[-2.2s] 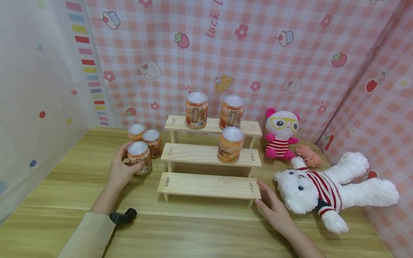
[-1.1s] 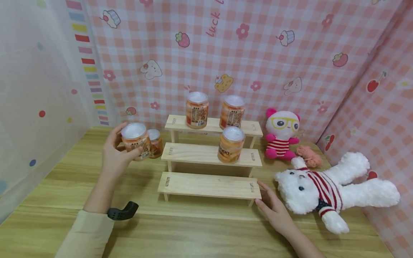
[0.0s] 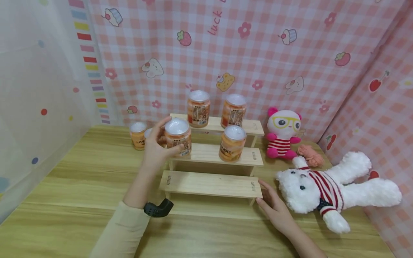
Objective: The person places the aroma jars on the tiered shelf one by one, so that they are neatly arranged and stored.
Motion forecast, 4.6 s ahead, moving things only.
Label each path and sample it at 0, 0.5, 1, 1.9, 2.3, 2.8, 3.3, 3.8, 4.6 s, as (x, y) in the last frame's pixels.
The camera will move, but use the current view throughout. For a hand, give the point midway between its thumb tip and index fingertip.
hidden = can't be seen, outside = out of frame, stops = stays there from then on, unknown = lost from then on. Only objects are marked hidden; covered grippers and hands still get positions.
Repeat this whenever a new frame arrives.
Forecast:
orange aroma jar with silver lid: (178, 138) (193, 140) (197, 141) stops
orange aroma jar with silver lid: (148, 136) (148, 136) (148, 136) (148, 136) (148, 136) (148, 136) (148, 136) (155, 142) (154, 143)
left hand: (178, 131) (193, 132) (195, 134) (195, 133) (177, 125) (156, 124) (153, 133) (154, 138) (154, 140)

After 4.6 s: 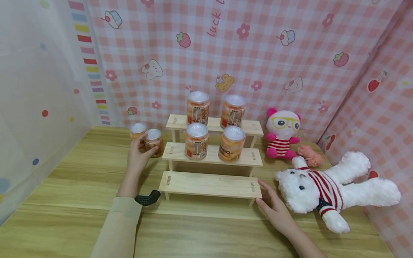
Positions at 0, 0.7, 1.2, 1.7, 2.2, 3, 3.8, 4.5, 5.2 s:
orange aroma jar with silver lid: (154, 143) (154, 144) (153, 144) (153, 145) (150, 143) (144, 133) (150, 125) (182, 136) (217, 160)
left hand: (154, 141) (154, 141) (155, 141) (155, 142) (150, 140) (143, 130) (147, 122) (178, 135) (212, 157)

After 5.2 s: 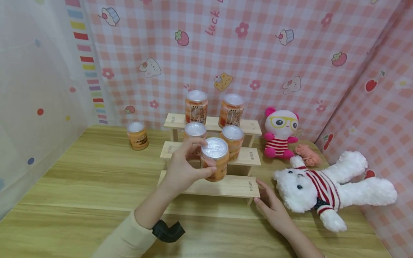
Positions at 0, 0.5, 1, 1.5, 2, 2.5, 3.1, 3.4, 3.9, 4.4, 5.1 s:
orange aroma jar with silver lid: (215, 159) (225, 170) (229, 175) stops
left hand: (210, 156) (221, 166) (226, 172) (226, 173) (226, 174) (223, 165) (193, 138) (171, 126) (145, 119) (137, 127) (135, 134)

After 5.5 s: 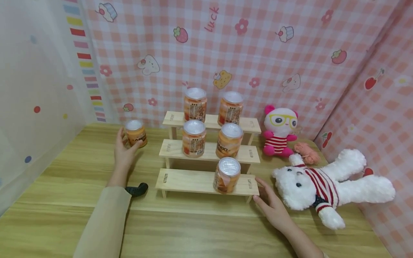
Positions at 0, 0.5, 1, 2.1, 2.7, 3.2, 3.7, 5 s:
orange aroma jar with silver lid: (136, 134) (136, 134) (137, 135) (139, 130) (159, 142) (175, 154) (187, 164) (192, 171)
left hand: (134, 133) (136, 129) (139, 129) (139, 126) (154, 137) (172, 150) (186, 160) (192, 166)

